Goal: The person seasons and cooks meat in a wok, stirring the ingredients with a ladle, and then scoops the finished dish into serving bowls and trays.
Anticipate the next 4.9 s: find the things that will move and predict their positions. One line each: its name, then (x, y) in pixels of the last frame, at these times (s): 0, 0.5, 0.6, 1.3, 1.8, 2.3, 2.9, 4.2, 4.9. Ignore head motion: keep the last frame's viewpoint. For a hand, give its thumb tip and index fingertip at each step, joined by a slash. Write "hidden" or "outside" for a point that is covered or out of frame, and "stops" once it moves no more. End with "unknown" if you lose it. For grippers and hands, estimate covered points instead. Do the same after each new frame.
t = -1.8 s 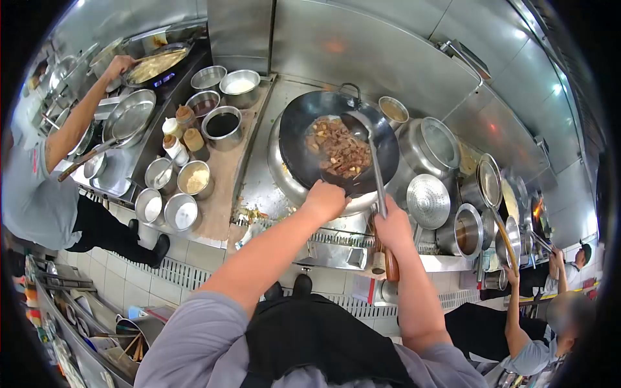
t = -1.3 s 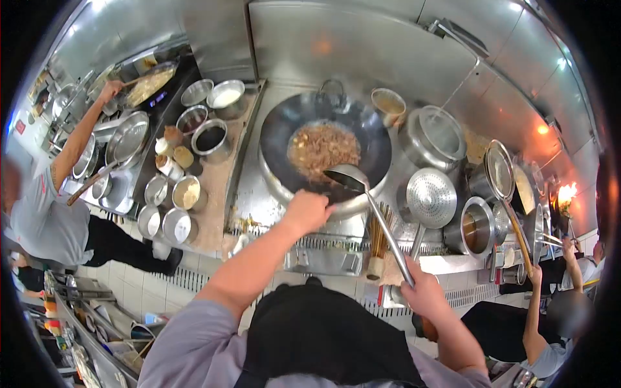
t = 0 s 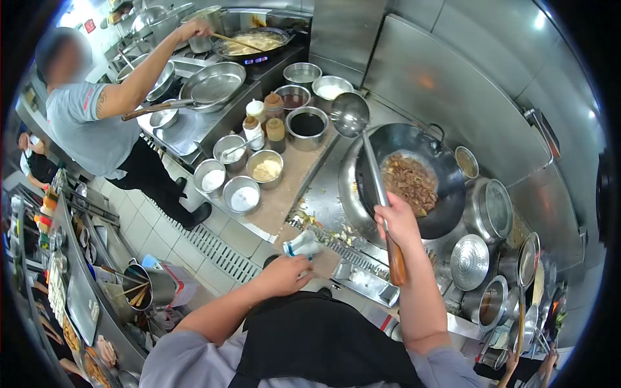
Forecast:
long steel ladle with wooden handle: (375, 173) (314, 149) (313, 147) (319, 134) (414, 194) (425, 232) (438, 255) (444, 223) (414, 205)
dark sauce squeeze bottle with reddish-brown cap: (275, 108) (275, 108) (275, 108) (276, 107) (267, 61) (355, 136) (406, 137) (383, 140) (283, 88)
left hand: (310, 276)/(309, 269) (235, 228)/(234, 223) (230, 209)/(229, 205) (275, 114)/(276, 95) (268, 47)/(271, 23) (357, 155)/(364, 126) (421, 166)/(418, 162) (410, 137)/(395, 117) (292, 84)/(282, 69)
right hand: (377, 208)/(373, 201) (314, 173)/(313, 171) (313, 172)/(312, 171) (325, 159)/(319, 151) (396, 222)/(414, 209) (410, 262)/(410, 253) (428, 279)/(425, 267) (431, 245)/(430, 243) (407, 240)/(406, 233)

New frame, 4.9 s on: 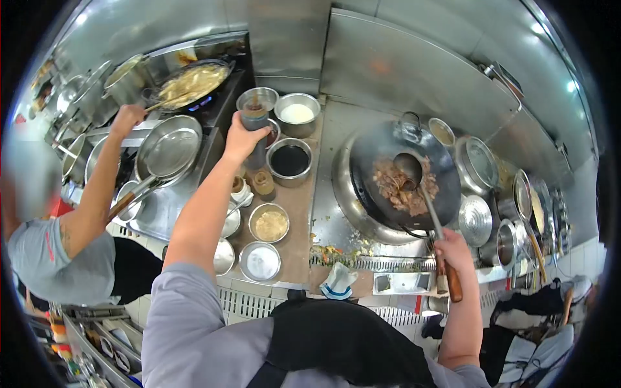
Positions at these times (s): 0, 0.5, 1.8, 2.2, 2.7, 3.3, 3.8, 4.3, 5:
long steel ladle with wooden handle: (432, 210) (442, 208) (452, 219) (453, 241) (452, 239) (445, 227) (431, 220) (441, 216) (453, 217)
dark sauce squeeze bottle with reddish-brown cap: (255, 133) (248, 155) hidden (251, 158) stops
sauce squeeze bottle with mustard-yellow cap: (264, 184) (264, 184) (295, 162) (386, 179) (382, 181) (376, 176) (281, 159) (268, 182) (269, 186)
left hand: (269, 129)/(248, 113) (257, 156)/(243, 140) (320, 155)/(297, 135) (393, 197)/(391, 174) (388, 197)/(386, 176) (390, 191)/(378, 166) (299, 161)/(278, 142) (277, 189)/(258, 169) (247, 190)/(231, 178)
right hand: (437, 244)/(432, 237) (441, 233)/(439, 229) (454, 251)/(456, 234) (451, 265)/(449, 261) (450, 261)/(447, 254) (447, 249)/(443, 244) (433, 244)/(432, 231) (438, 238)/(439, 223) (451, 248)/(450, 234)

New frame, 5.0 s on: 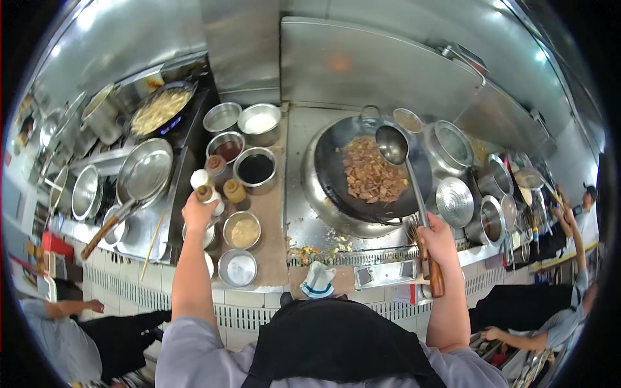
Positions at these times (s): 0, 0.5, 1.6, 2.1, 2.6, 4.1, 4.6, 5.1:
long steel ladle with wooden handle: (418, 198) (416, 224) (426, 209) (396, 191) (396, 204) (449, 210) (442, 188) (424, 214)
white squeeze bottle with brown-stained cap: (209, 199) (273, 174) (281, 202) (192, 179) (206, 191) (218, 199) stops
left hand: (216, 201)/(201, 191) (294, 186)/(276, 160) (304, 199)/(283, 179) (199, 173)/(181, 166) (214, 189)/(198, 183) (406, 234)/(406, 221) (404, 219)/(393, 221) (406, 222)/(394, 226)
right hand: (421, 230)/(419, 216) (421, 253)/(413, 243) (418, 231)/(418, 227) (396, 208)/(397, 208) (399, 227)/(398, 217) (473, 238)/(466, 217) (445, 210)/(447, 196) (440, 235)/(436, 218)

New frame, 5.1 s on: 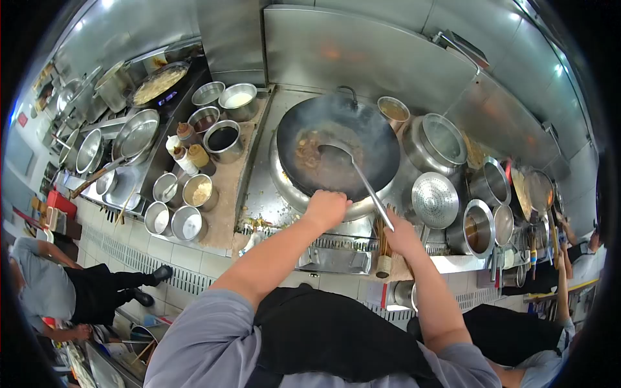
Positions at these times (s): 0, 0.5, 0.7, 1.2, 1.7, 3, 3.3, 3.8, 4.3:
long steel ladle with wooden handle: (373, 196) (381, 190) (381, 190) (393, 186) (400, 210) (105, 297) (105, 307) (104, 298) (101, 289)
small metal seasoning spoon: (171, 186) (171, 186) (171, 186) (171, 186) (171, 186) (171, 186) (171, 186) (161, 186) (149, 186)
left hand: (349, 202)/(337, 205) (298, 174)/(296, 163) (297, 108)/(286, 109) (331, 233)/(331, 217) (315, 295)/(313, 289) (106, 315)/(106, 316) (105, 322)/(106, 321) (103, 315)/(104, 313) (96, 301)/(97, 301)
right hand: (390, 224)/(389, 204) (403, 180)/(400, 158) (395, 132)/(405, 122) (410, 218)/(410, 198) (411, 249)/(415, 226) (200, 180)/(205, 189) (193, 168)/(192, 173) (149, 187)/(154, 191) (162, 178)/(162, 180)

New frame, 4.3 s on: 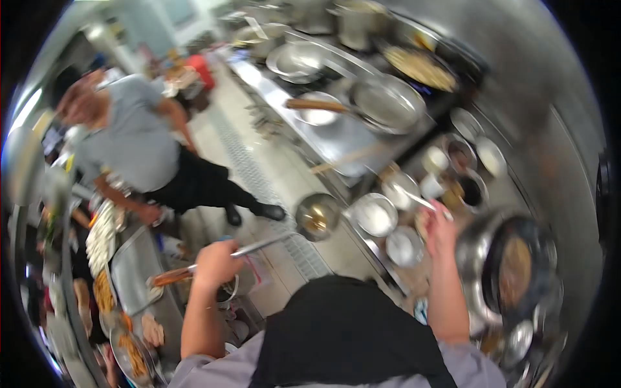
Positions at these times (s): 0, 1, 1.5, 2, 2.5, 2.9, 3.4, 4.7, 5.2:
long steel ladle with wooden handle: (257, 245) (281, 237) (283, 230) (287, 223) (281, 223) (284, 223) (288, 224) (316, 187) (315, 186)
small metal seasoning spoon: (421, 201) (390, 225) (390, 223) (399, 220) (400, 222) (390, 219) (393, 211) (426, 190) (419, 195)
left hand: (240, 257)/(236, 252) (255, 240)/(250, 235) (261, 231)/(255, 226) (263, 224)/(259, 219) (258, 225)/(253, 220) (262, 226)/(257, 221) (266, 227)/(262, 219) (296, 187)/(291, 181) (293, 187)/(287, 182)
right hand: (437, 204)/(430, 201) (402, 227)/(397, 227) (404, 223)/(397, 224) (415, 223)/(407, 224) (422, 223)/(411, 224) (403, 220)/(396, 222) (404, 214)/(399, 214) (451, 197)/(441, 197) (434, 198)/(426, 198)

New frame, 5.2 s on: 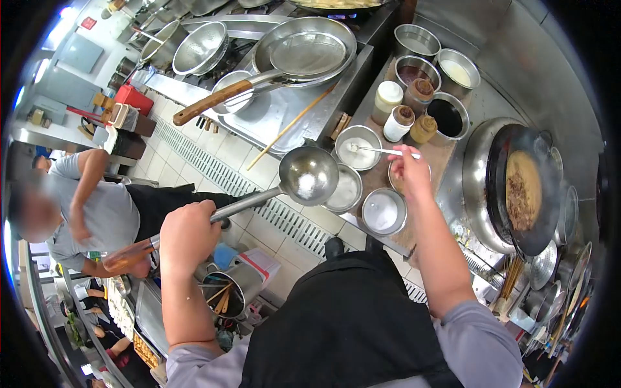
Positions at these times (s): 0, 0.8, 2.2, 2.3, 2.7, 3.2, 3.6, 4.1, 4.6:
long steel ladle with wooden handle: (241, 206) (237, 211) (298, 176) (296, 183) (305, 199) (284, 210) (308, 193) (284, 201) (299, 189)
small metal seasoning spoon: (382, 150) (384, 150) (427, 187) (432, 187) (448, 186) (434, 186) (434, 184) (441, 186) (422, 187)
left hand: (215, 221)/(208, 218) (211, 227)/(206, 224) (261, 187)/(255, 182) (259, 194)/(253, 192) (272, 209)/(266, 204) (251, 223)/(245, 214) (275, 205)/(269, 199) (256, 215)/(249, 207) (264, 202)/(259, 196)
right hand: (403, 146)/(394, 149) (416, 145)/(404, 149) (443, 185)/(435, 186) (449, 184)/(440, 186) (467, 190)/(458, 188) (456, 184)/(446, 186) (451, 183)/(443, 185) (468, 186)/(457, 187) (435, 182)/(428, 184)

